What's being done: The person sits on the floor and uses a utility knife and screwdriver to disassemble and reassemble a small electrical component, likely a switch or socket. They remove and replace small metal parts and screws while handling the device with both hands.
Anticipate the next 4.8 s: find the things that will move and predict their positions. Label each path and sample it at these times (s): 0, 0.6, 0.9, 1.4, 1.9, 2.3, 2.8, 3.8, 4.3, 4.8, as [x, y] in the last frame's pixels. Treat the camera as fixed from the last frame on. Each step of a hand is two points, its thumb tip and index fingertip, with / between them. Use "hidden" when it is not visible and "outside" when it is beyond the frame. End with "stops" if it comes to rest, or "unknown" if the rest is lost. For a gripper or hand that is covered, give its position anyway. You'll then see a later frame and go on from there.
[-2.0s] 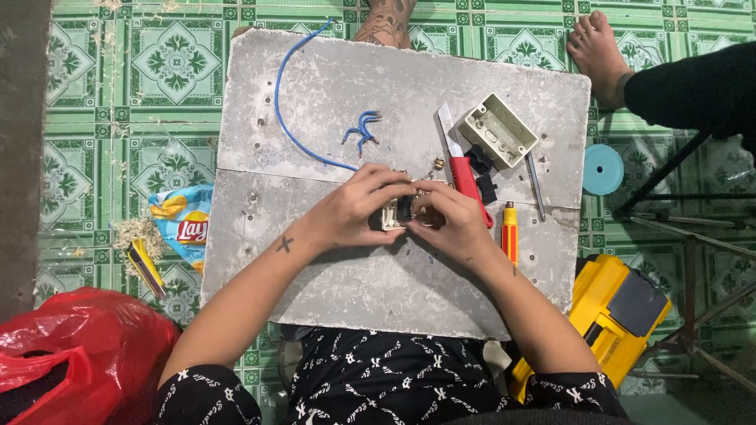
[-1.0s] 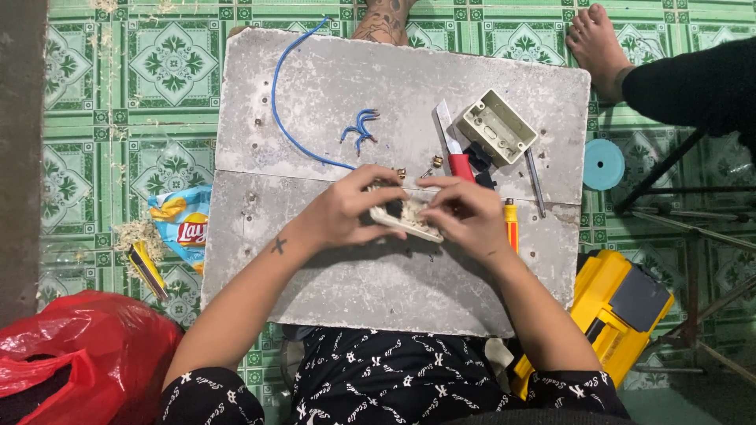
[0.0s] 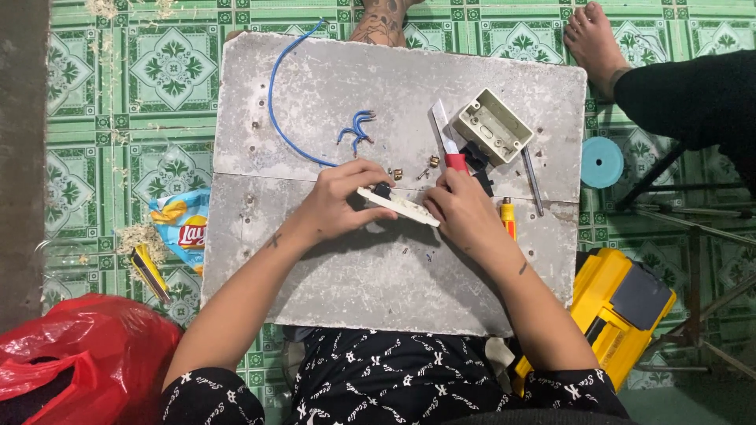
cream socket faceplate with black module: [398, 205] [378, 181] [383, 191] [397, 199] [409, 205] [409, 204] [412, 203] [412, 200] stops
left hand: [398, 215]/[392, 185] [381, 191]/[376, 165] [385, 201]/[382, 169] [395, 223]/[393, 182] [403, 230]/[407, 197] [405, 230]/[408, 194] [400, 226]/[401, 180] [395, 223]/[400, 180] [394, 223]/[399, 179] [395, 220]/[397, 174]
right hand: [427, 201]/[430, 199] [430, 194]/[430, 188] [432, 190]/[426, 187] [442, 182]/[437, 175] [429, 199]/[431, 197] [426, 203]/[427, 201] [430, 196]/[430, 196] [424, 203]/[425, 202] [405, 207]/[409, 207] [415, 206]/[408, 204]

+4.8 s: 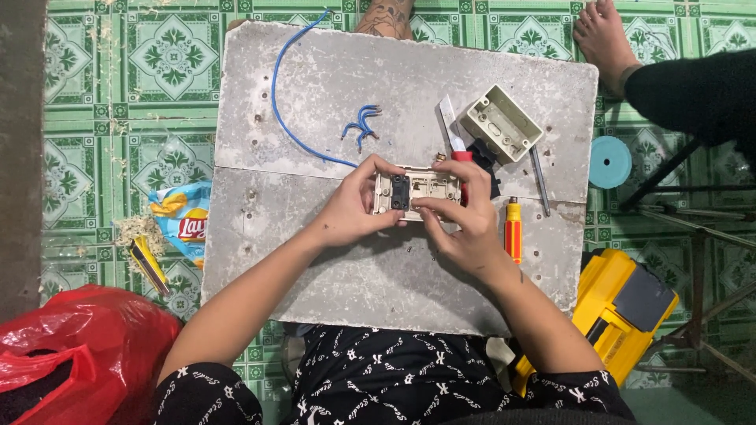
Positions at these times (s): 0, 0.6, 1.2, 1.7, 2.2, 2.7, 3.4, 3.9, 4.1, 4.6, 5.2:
cream socket faceplate with black module: [417, 194] [393, 156] [381, 141] [365, 128] [366, 130] [343, 114] [348, 118] [367, 134] [389, 152] [408, 176] [409, 180]
left hand: [398, 219]/[401, 172] [379, 184]/[373, 136] [369, 169]/[356, 125] [357, 156]/[339, 114] [357, 163]/[340, 118] [341, 144]/[316, 106] [344, 149]/[319, 109] [360, 163]/[341, 118] [380, 179]/[367, 134] [396, 203]/[393, 156] [394, 206]/[396, 162]
right hand: [419, 205]/[413, 203] [485, 166]/[479, 160] [428, 185]/[427, 180] [428, 184]/[432, 182] [431, 182]/[435, 179] [409, 153]/[410, 150] [386, 141]/[388, 131] [442, 150]/[446, 145] [453, 172]/[454, 170] [426, 193]/[423, 191] [412, 196]/[411, 194]

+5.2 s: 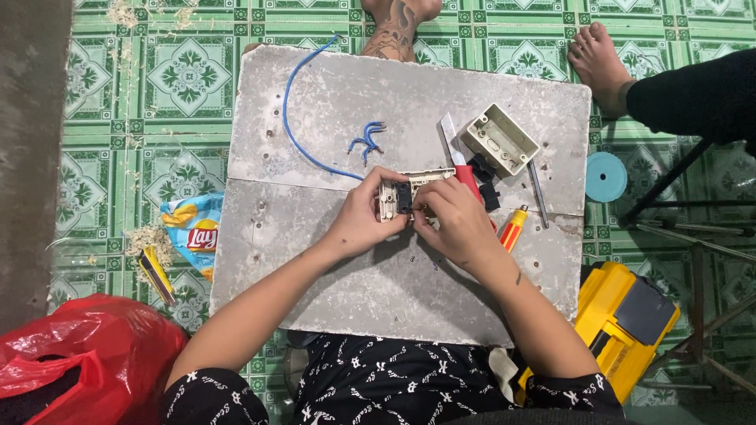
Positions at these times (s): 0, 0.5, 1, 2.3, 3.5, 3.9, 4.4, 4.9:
cream socket faceplate with black module: [416, 195] [415, 195] [415, 193] [410, 187] [388, 165] [385, 170] [393, 180] [403, 186]
left hand: [402, 220]/[404, 178] [401, 219]/[404, 179] [404, 218]/[402, 174] [398, 214]/[395, 168] [380, 192]/[366, 151] [380, 198]/[366, 155] [387, 206]/[375, 164] [394, 213]/[386, 169]
right hand: [419, 210]/[418, 208] [417, 212]/[418, 208] [415, 207]/[414, 204] [410, 208]/[403, 205] [418, 209]/[422, 207] [426, 213]/[429, 206] [434, 203]/[434, 202] [412, 198]/[414, 198]

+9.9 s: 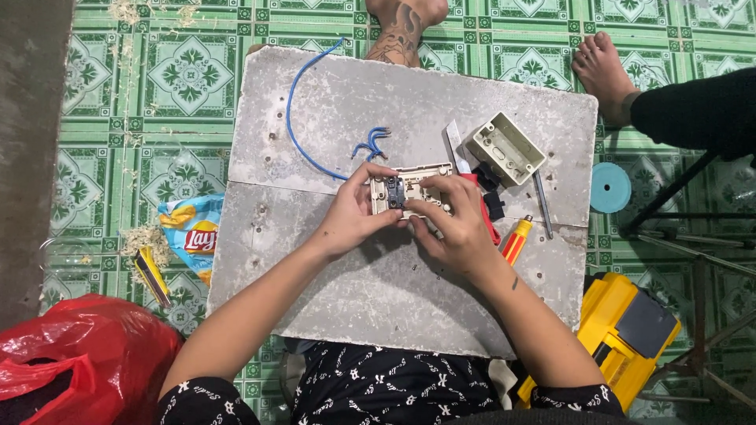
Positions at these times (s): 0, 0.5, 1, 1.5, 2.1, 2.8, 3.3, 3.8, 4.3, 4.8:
cream socket faceplate with black module: [411, 191] [412, 194] [414, 202] [414, 201] [413, 200] [413, 206] stops
left hand: [403, 217]/[396, 172] [403, 219]/[399, 173] [402, 228]/[402, 181] [402, 224]/[403, 178] [401, 224]/[402, 178] [399, 230]/[404, 184] stops
right hand: [409, 214]/[405, 203] [409, 213]/[406, 207] [409, 219]/[409, 213] stops

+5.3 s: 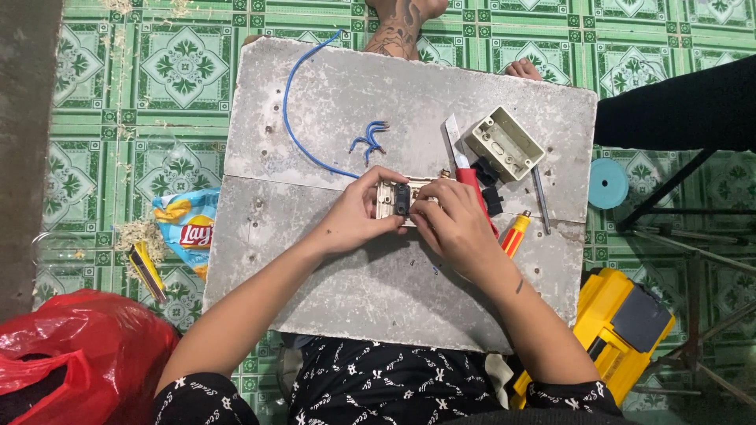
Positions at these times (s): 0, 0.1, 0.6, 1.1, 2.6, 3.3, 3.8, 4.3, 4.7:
cream socket faceplate with black module: [415, 201] [414, 200] [414, 200] [414, 196] [408, 185] [411, 186] [412, 187] [415, 195] [413, 193]
left hand: [399, 225]/[404, 179] [399, 224]/[404, 179] [399, 222]/[403, 177] [400, 218]/[402, 172] [394, 205]/[390, 160] [395, 208]/[393, 164] [391, 213]/[393, 166] [399, 217]/[400, 171] [398, 216]/[401, 170]

